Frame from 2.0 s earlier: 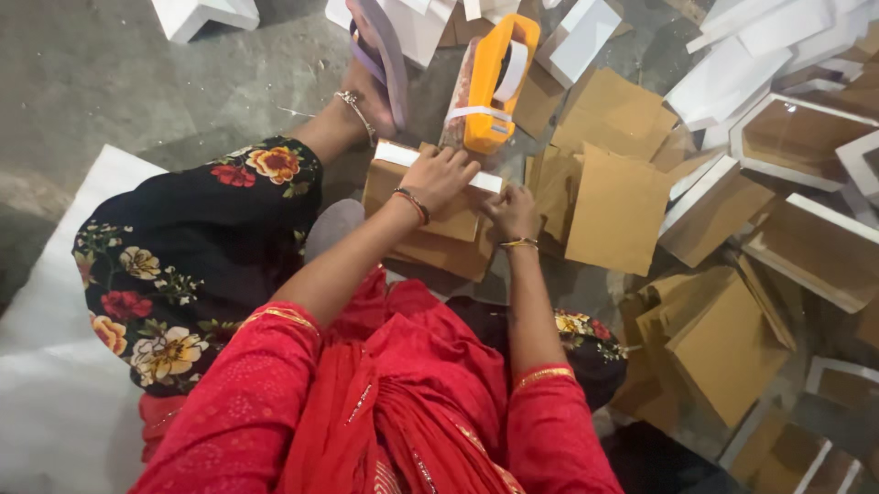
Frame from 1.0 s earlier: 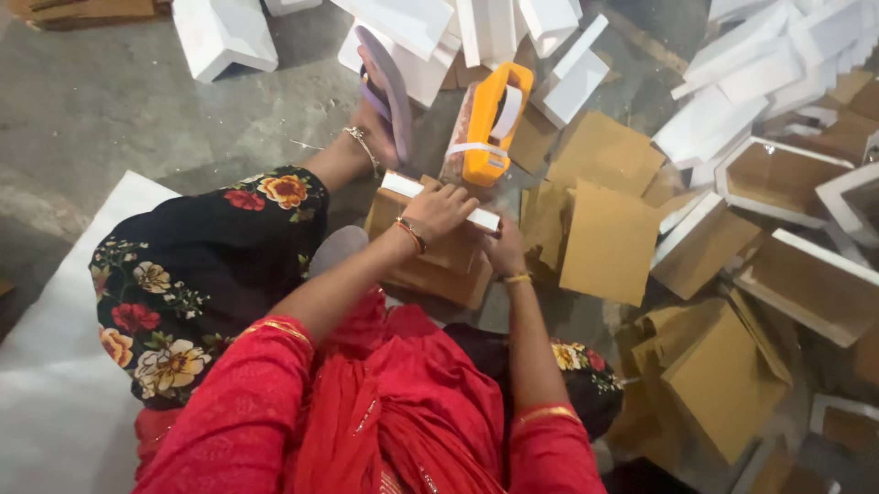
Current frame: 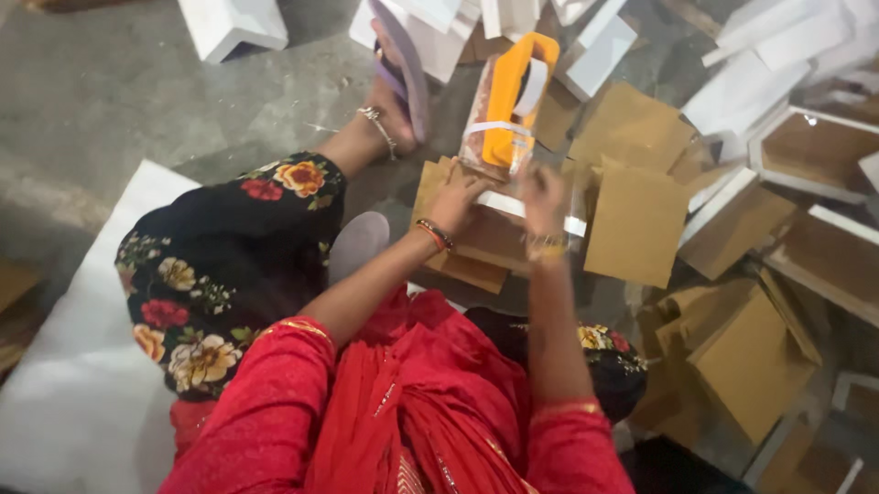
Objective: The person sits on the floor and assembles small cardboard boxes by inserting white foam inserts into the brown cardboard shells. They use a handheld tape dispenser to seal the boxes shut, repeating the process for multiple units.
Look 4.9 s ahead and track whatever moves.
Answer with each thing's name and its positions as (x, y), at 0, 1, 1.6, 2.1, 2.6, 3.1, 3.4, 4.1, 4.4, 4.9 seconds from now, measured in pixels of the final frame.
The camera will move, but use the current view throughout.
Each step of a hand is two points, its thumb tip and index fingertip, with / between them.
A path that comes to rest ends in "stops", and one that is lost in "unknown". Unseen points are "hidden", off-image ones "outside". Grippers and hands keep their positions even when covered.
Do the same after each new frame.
white foam corner piece with cardboard lining: (515, 231) (523, 229) (528, 244) (534, 242) (460, 205) (442, 211) (439, 205) (444, 208) (445, 208) (468, 222)
left hand: (483, 210)/(492, 187) (486, 219)/(487, 194) (479, 220)/(490, 212) (478, 233)/(476, 211) (476, 196)/(494, 175) (477, 205)/(484, 188) (473, 190)/(473, 185) (474, 194)/(481, 187) (476, 197)/(489, 184) (436, 191)/(440, 169)
right hand: (527, 167)/(523, 173) (506, 170)/(512, 165) (507, 192)/(517, 187) (503, 256)/(520, 208) (542, 203)/(534, 196) (518, 131)/(519, 150) (496, 215)/(498, 228) (503, 185)/(505, 172) (506, 206)/(502, 194) (520, 112)/(517, 123)

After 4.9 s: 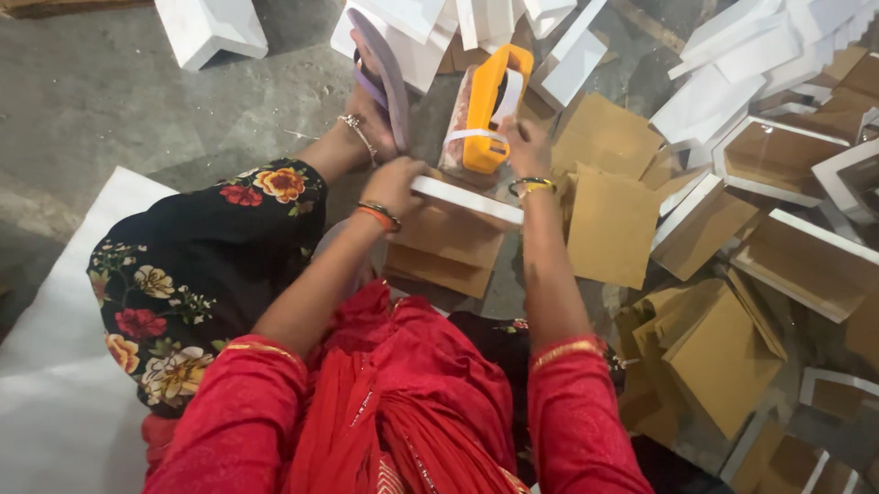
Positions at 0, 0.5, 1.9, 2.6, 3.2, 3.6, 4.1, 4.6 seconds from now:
white foam corner piece with cardboard lining: (457, 220) (502, 229) (499, 230) (849, 201) (810, 343) stops
white L-shaped foam piece: (570, 59) (570, 59) (570, 59) (570, 59) (574, 44) (563, 73) (455, 216) (462, 229)
left hand: (421, 196)/(425, 174) (454, 218)/(466, 192) (467, 227)/(467, 199) (452, 215)/(442, 212) (451, 223)/(445, 222) (459, 213)/(448, 218) (417, 173)/(413, 170) (398, 174)/(403, 165)
right hand: (501, 119)/(497, 129) (464, 230)/(465, 238) (497, 188)/(509, 194) (684, 236)/(681, 231) (531, 82)/(547, 59) (580, 115)/(596, 112) (507, 275)/(510, 254) (492, 232)/(508, 203)

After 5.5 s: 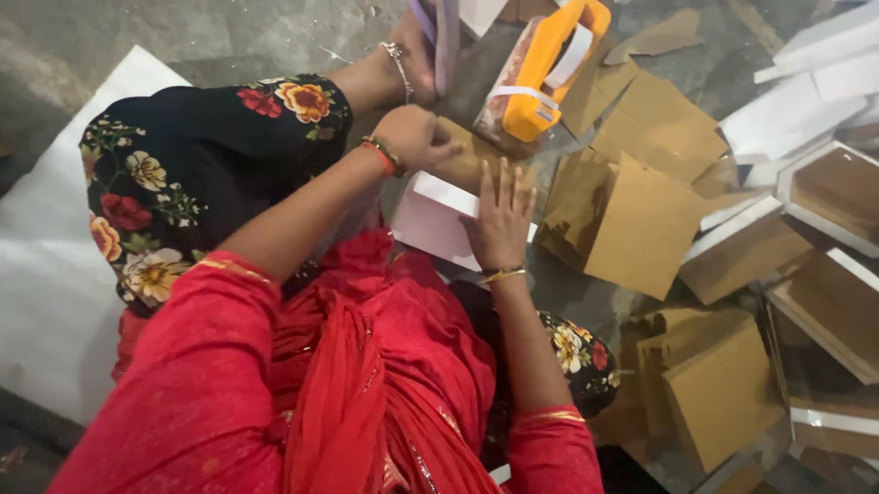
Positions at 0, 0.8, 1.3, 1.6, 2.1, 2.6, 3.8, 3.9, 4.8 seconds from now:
white L-shaped foam piece: (450, 217) (473, 225) (479, 210) (477, 211) (457, 191) (457, 193) (441, 165) stops
brown cardboard sheet: (646, 226) (646, 226) (640, 230) (667, 218) (494, 241) (479, 232) (429, 191) stops
left hand: (457, 153)/(437, 151) (441, 214)/(451, 171) (449, 194)/(464, 168) (445, 195)/(460, 171) (451, 190)/(461, 176) (455, 184)/(462, 173) (473, 176)/(489, 154) (473, 173)/(496, 157) (475, 166)/(493, 153)
right hand: (460, 221)/(487, 162) (465, 220)/(488, 167) (580, 237)/(640, 225) (650, 260)/(666, 242) (503, 270)/(500, 249) (475, 268)/(478, 231) (494, 174)/(485, 167) (512, 169)/(486, 161) (489, 182)/(499, 199)

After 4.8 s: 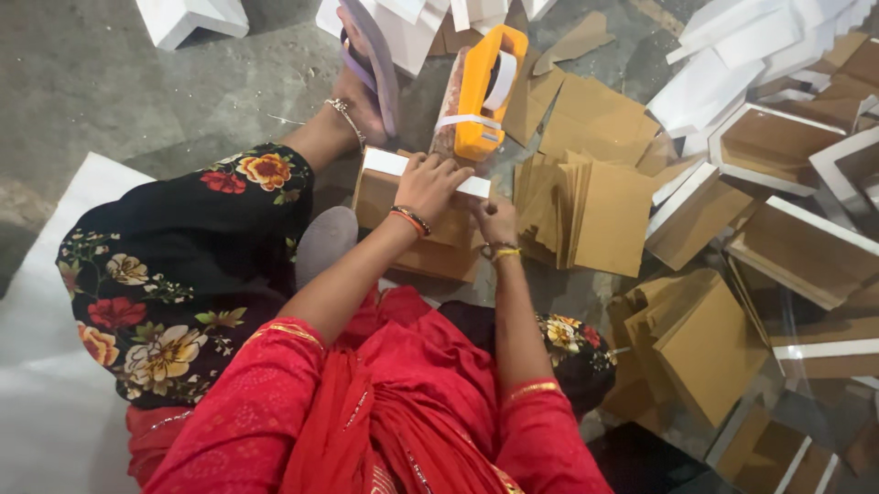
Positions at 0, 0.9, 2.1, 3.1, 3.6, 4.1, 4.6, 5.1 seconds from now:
white L-shaped foam piece: (423, 192) (432, 196) (437, 174) (503, 210) (500, 214) (503, 208) (497, 227) (497, 213)
brown cardboard sheet: (416, 214) (417, 219) (431, 190) (481, 227) (485, 233) (493, 226) (497, 212) (530, 217)
left hand: (455, 186)/(469, 171) (459, 194)/(474, 184) (410, 181)/(403, 118) (441, 184)/(460, 162) (459, 199)/(462, 173) (442, 197)/(457, 172) (468, 209)/(470, 193) (455, 212)/(454, 186)
right hand: (469, 197)/(482, 210) (481, 204)/(478, 195) (461, 205)/(479, 164) (483, 202)/(476, 203) (461, 216)/(467, 225) (477, 165)/(479, 160) (505, 189)/(511, 183) (493, 223)/(505, 189)

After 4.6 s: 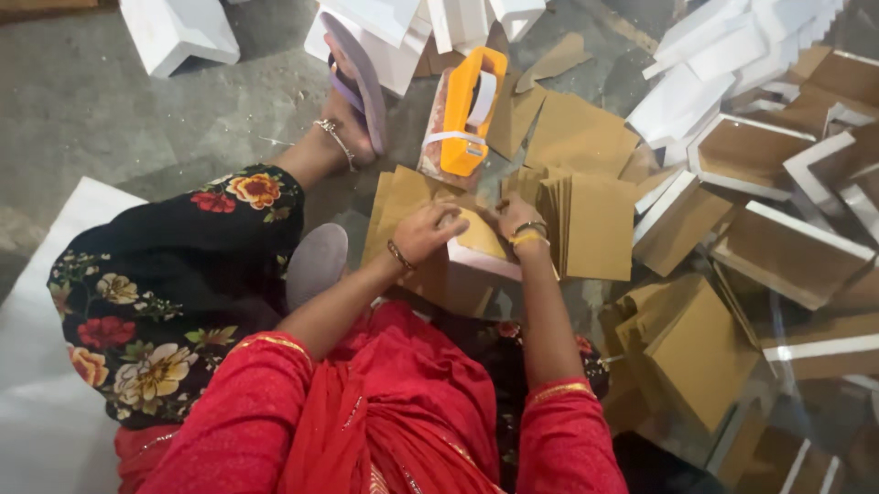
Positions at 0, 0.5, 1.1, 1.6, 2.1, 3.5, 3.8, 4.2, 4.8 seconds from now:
white L-shaped foam piece: (486, 247) (487, 235) (407, 215) (409, 213) (407, 210) (484, 240) stops
brown cardboard sheet: (483, 233) (514, 237) (400, 232) (401, 232) (401, 229) (470, 254) (481, 257) (475, 256) (473, 258)
left hand: (456, 231)/(458, 215) (444, 233)/(443, 208) (441, 210)/(452, 189) (439, 202)/(445, 190) (438, 208)/(440, 192) (443, 221)/(452, 198) (445, 228)/(454, 201) (456, 230)/(451, 205) (437, 224)/(447, 207)
right hand: (493, 210)/(498, 204) (479, 244)/(489, 211) (519, 195)/(519, 179) (480, 180)/(480, 188) (459, 215)/(482, 198) (483, 194)/(480, 199) (454, 236)/(454, 242) (445, 238)/(446, 246) (449, 192)/(457, 193)

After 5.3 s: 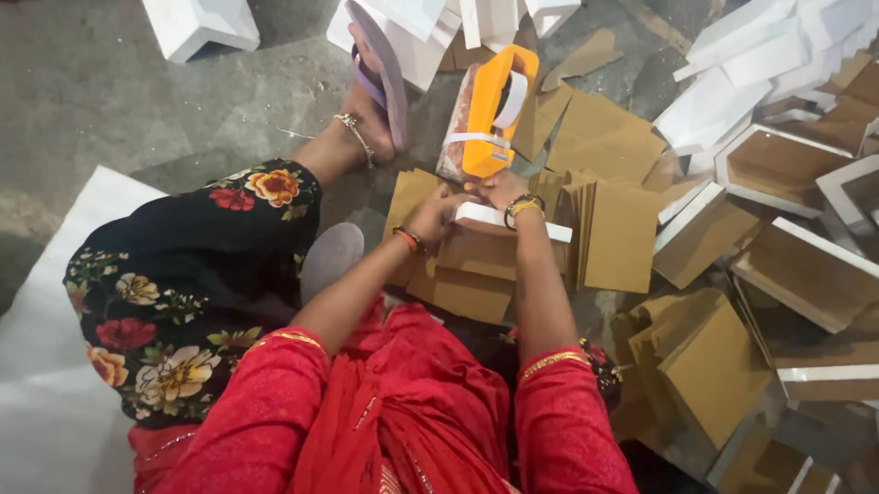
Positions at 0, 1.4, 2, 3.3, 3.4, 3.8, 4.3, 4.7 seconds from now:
white L-shaped foam piece: (508, 235) (822, 255) stops
brown cardboard sheet: (497, 251) (819, 261) stops
white L-shaped foam piece: (401, 14) (427, 10) (668, 263) (478, 257) (476, 253) (470, 239) (468, 238) (478, 240)
brown cardboard sheet: (619, 236) (619, 236) (611, 230) (461, 252) stops
left hand: (462, 232)/(477, 199) outside (481, 265)/(491, 236) (464, 222)/(483, 209) (468, 225)/(487, 208) (452, 253)/(482, 207) (451, 233)/(480, 202) (459, 239)/(492, 208)
right hand: (466, 187)/(479, 183) (571, 242)/(615, 205) (562, 249)/(600, 212) (470, 271)/(460, 246) (464, 269)/(451, 242) (431, 278)/(431, 258) (502, 242)/(510, 231) (471, 246)/(511, 214)

